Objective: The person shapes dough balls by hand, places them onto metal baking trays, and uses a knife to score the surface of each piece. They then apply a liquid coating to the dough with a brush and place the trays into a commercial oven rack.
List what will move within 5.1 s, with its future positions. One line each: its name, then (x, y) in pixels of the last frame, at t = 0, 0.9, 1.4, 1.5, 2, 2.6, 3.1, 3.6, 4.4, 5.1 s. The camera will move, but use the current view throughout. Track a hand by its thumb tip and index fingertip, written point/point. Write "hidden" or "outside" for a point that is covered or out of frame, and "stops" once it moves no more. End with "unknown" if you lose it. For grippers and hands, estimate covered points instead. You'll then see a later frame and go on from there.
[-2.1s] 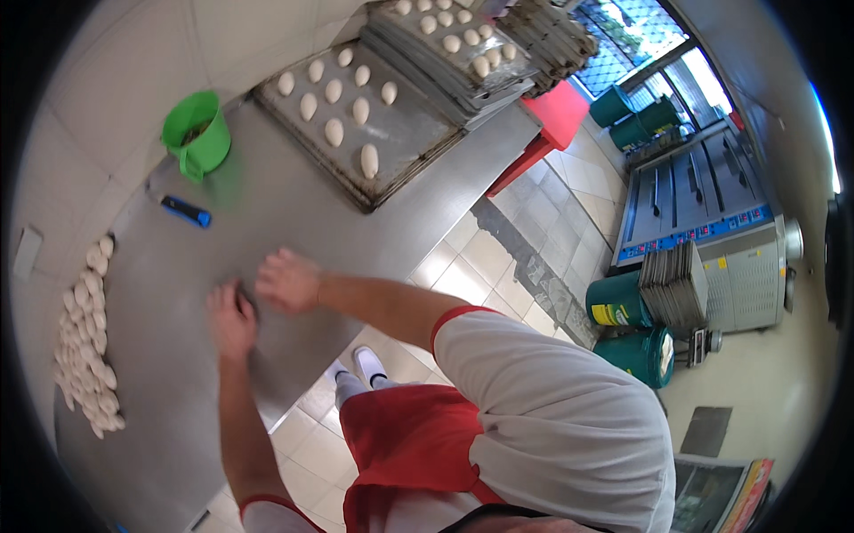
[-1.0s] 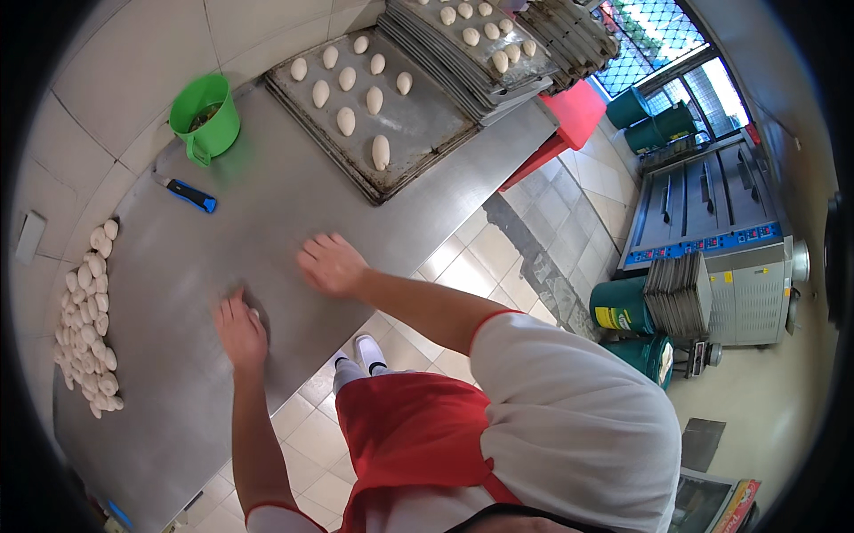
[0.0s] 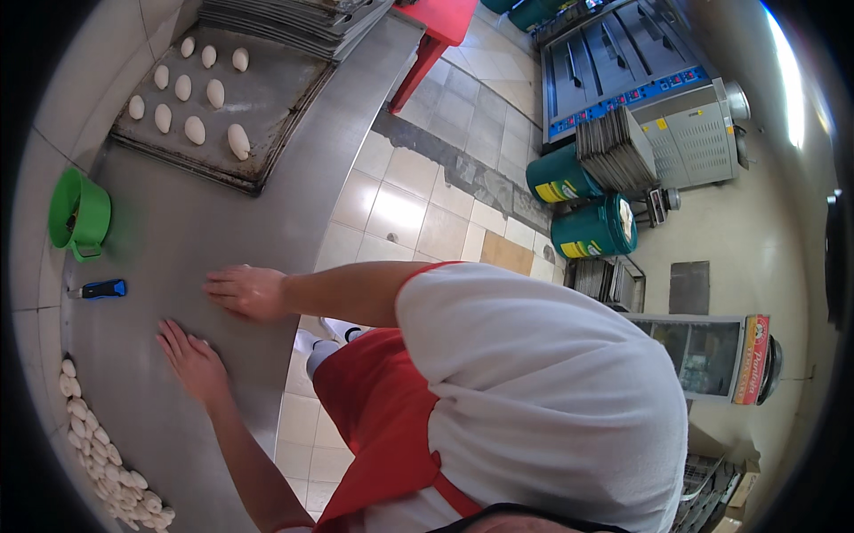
blue-handled knife: (96, 289) (96, 289) (96, 289) (96, 289) (96, 289) (94, 304) (254, 160) (244, 145) (244, 129) (274, 120)
oval dough piece: (209, 349) (199, 342) (225, 167) (239, 137) (274, 69) stops
oval dough piece: hidden (210, 300) (256, 96) stops
left hand: (188, 337)/(168, 320) (199, 347)/(184, 328) (220, 159)/(216, 158) (238, 128)/(233, 130) (219, 101)/(209, 96) (116, 294)/(106, 320) (248, 201)/(238, 193) (233, 152)/(231, 153) (239, 153)/(232, 134) (244, 119)/(241, 115)
right hand: (229, 311)/(214, 300) (224, 305)/(202, 295) (262, 106)/(268, 78) (264, 118)/(265, 95) (271, 76)/(271, 56) (230, 121)/(223, 110) (253, 171)/(256, 174) (273, 179)/(257, 138) (270, 160)/(256, 126) (300, 154)/(285, 115)

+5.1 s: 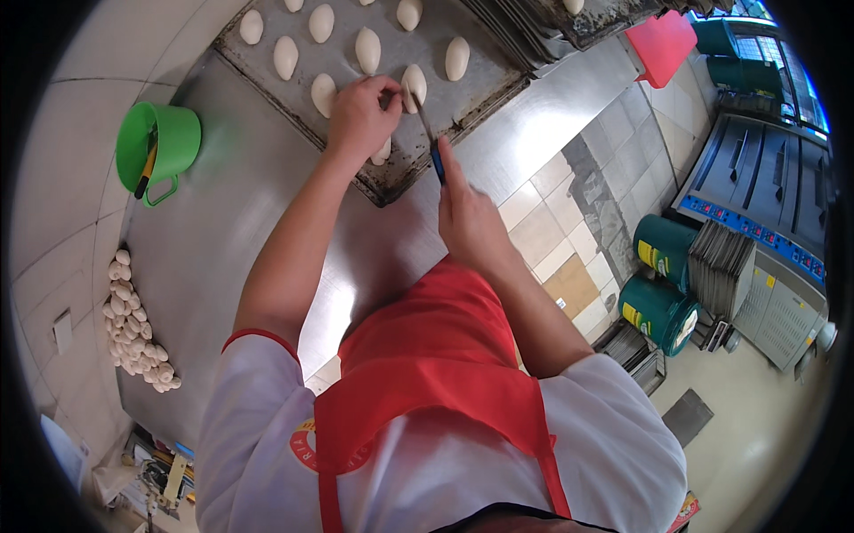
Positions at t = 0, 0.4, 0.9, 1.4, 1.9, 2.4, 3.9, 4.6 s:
blue-handled knife: (432, 144) (439, 150) (473, 103) (484, 80) (475, 118) (483, 79) (347, 134) (373, 81)
left hand: (398, 97)/(395, 89) (402, 99)/(403, 80) (419, 83)/(418, 62) (424, 70)/(419, 60) (435, 64)/(433, 54) (448, 60)/(447, 45) (321, 104)/(314, 87) (354, 60)/(349, 53)
right hand: (446, 196)/(449, 138) (451, 200)/(454, 143) (476, 154)/(488, 98) (485, 131)/(496, 77) (481, 162)/(487, 109) (483, 129)/(493, 82) (379, 188)/(370, 124) (403, 139)/(393, 81)

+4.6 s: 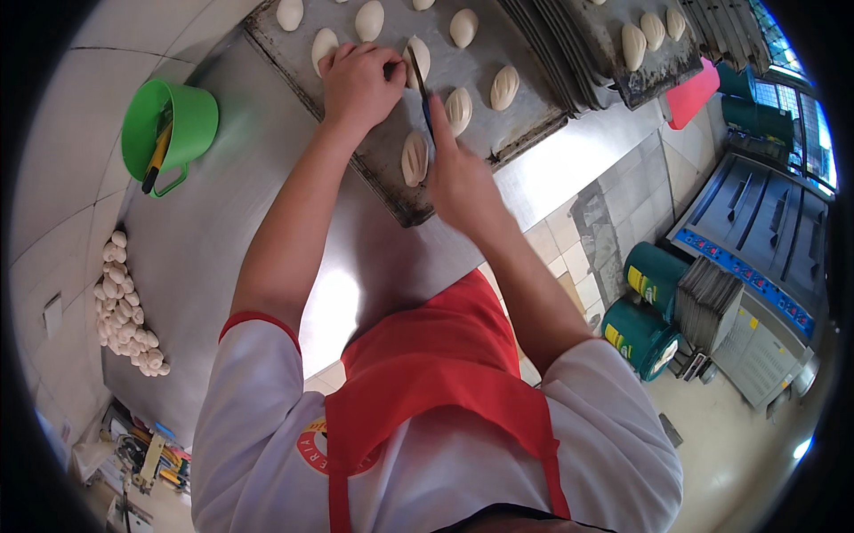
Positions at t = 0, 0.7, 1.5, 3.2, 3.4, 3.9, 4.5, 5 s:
blue-handled knife: (426, 101) (435, 63) (484, 62) (444, 42) (440, 7) outside (410, 0) (412, 34)
left hand: (399, 67)/(395, 58) (414, 65)/(414, 43) (449, 32)/(447, 20) outside outside outside outside outside
right hand: (443, 164)/(442, 101) (446, 125)/(453, 61) (491, 117)/(504, 63) (453, 89)/(465, 35) (447, 66)/(460, 10) (406, 3)/outside (422, 60)/(430, 5) (425, 102)/(435, 37)

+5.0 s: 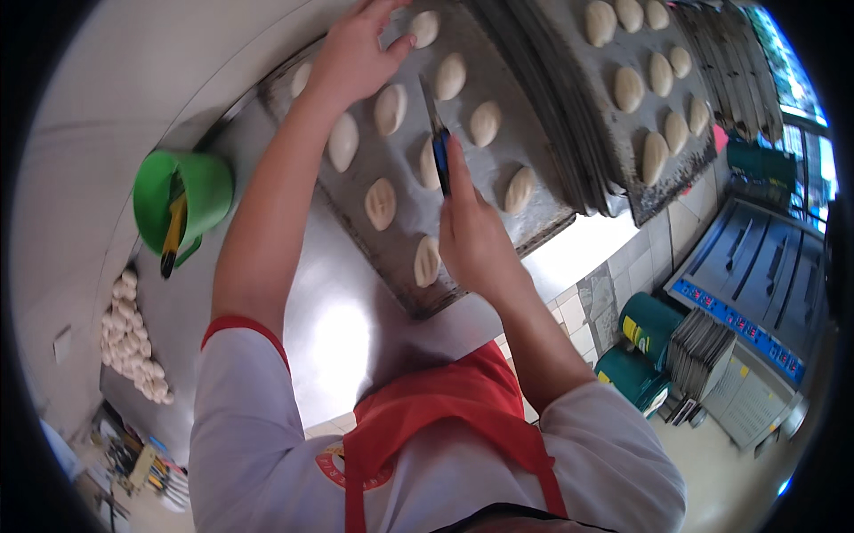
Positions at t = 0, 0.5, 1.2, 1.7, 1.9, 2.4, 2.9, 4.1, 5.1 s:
blue-handled knife: (438, 136) (350, 197) (358, 145) (392, 123) (404, 182) (412, 141) (321, 120) (341, 154) (389, 68)
left hand: (406, 33)/(403, 6) (335, 149)/(331, 141) (349, 135)/(348, 114) (380, 108)/(373, 97) (376, 112)/(371, 96) (386, 105)/(383, 86) (305, 84)/(297, 77) (306, 88)/(303, 66) (363, 50)/(360, 33)
right hand: (444, 214)/(461, 141) (377, 254)/(372, 189) (379, 218)/(383, 146) (403, 192)/(413, 124) (418, 246)/(427, 178) (423, 212)/(436, 139) (349, 188)/(345, 111) (374, 222)/(369, 148) (403, 137)/(413, 65)

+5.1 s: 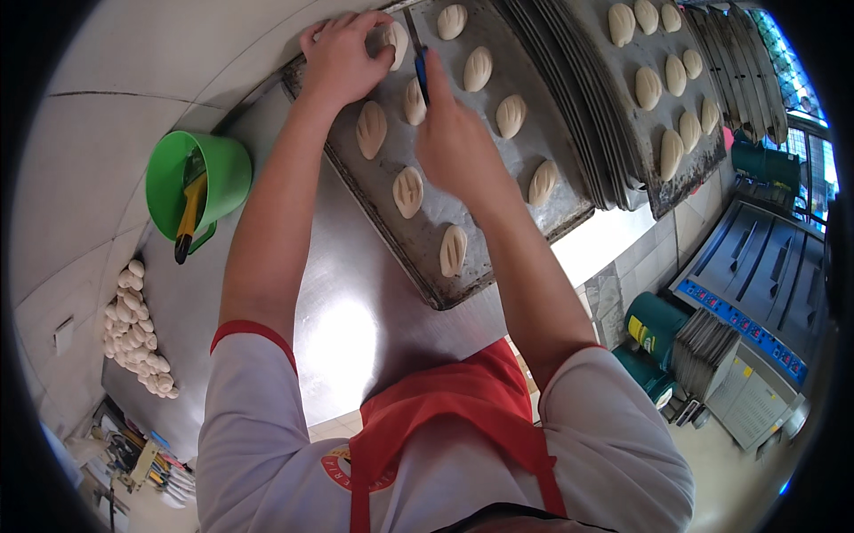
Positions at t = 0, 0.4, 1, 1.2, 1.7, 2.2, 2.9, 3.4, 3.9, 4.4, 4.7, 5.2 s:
blue-handled knife: (419, 59) (405, 240) (335, 284) stops
green plastic cup: (198, 183) (198, 183) (209, 150) (208, 152) (497, 314) (678, 301) (719, 229) (717, 260) (737, 255) (746, 236) (737, 265) (656, 320)
yellow-handled brush: (191, 207) (191, 207) (191, 207) (189, 206) (577, 492) (718, 328) (776, 262) (795, 247) hidden (752, 58) (757, 102) outside
left hand: (388, 43)/(385, 26) (377, 69)/(374, 32) (191, 194)/(205, 183) (181, 195)/(196, 174) (451, 366)/(456, 351) (673, 305)/(651, 311) (713, 238)/(696, 256) (701, 295)/(690, 294) (693, 328)/(692, 309) (699, 332)/(696, 309) (680, 350)/(681, 329) (592, 385)/(599, 386)
right hand: (431, 127)/(441, 57) (429, 297)/(426, 227) (452, 352)/(451, 325) (491, 369)/(493, 346) (512, 421)/(531, 409) (694, 308)/(700, 296) (771, 254)/(771, 242) (786, 221)/(785, 211) unknown

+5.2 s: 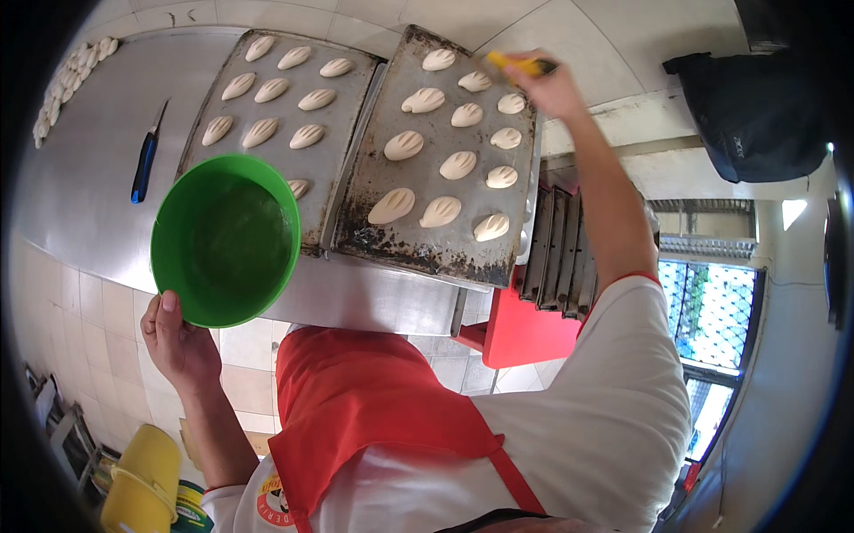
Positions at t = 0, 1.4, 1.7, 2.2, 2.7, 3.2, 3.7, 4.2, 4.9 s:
green plastic cup: (226, 241) (195, 194) (205, 191) (153, 165) (136, 139) (134, 138) (134, 151) (136, 160) (130, 166)
yellow-handled brush: (507, 63) (416, 147) (219, 200) (245, 143) (248, 145) (186, 221) (251, 133) (361, 55) (250, 225)
left hand: (166, 292)/(177, 320) (134, 232)/(151, 250) (178, 214)/(169, 231) (128, 173)/(118, 203) (106, 156)/(101, 182) (97, 160)/(108, 157) (100, 175)/(106, 181) (98, 181)/(102, 197) (97, 187)/(100, 198)
right hand: (507, 70)/(510, 63) (423, 165)/(406, 142) (223, 221)/(210, 186) (265, 143)/(261, 133) (238, 146)/(262, 147) (203, 236)/(174, 214) (256, 148)/(240, 131) (358, 63)/(366, 52) (252, 248)/(246, 221)

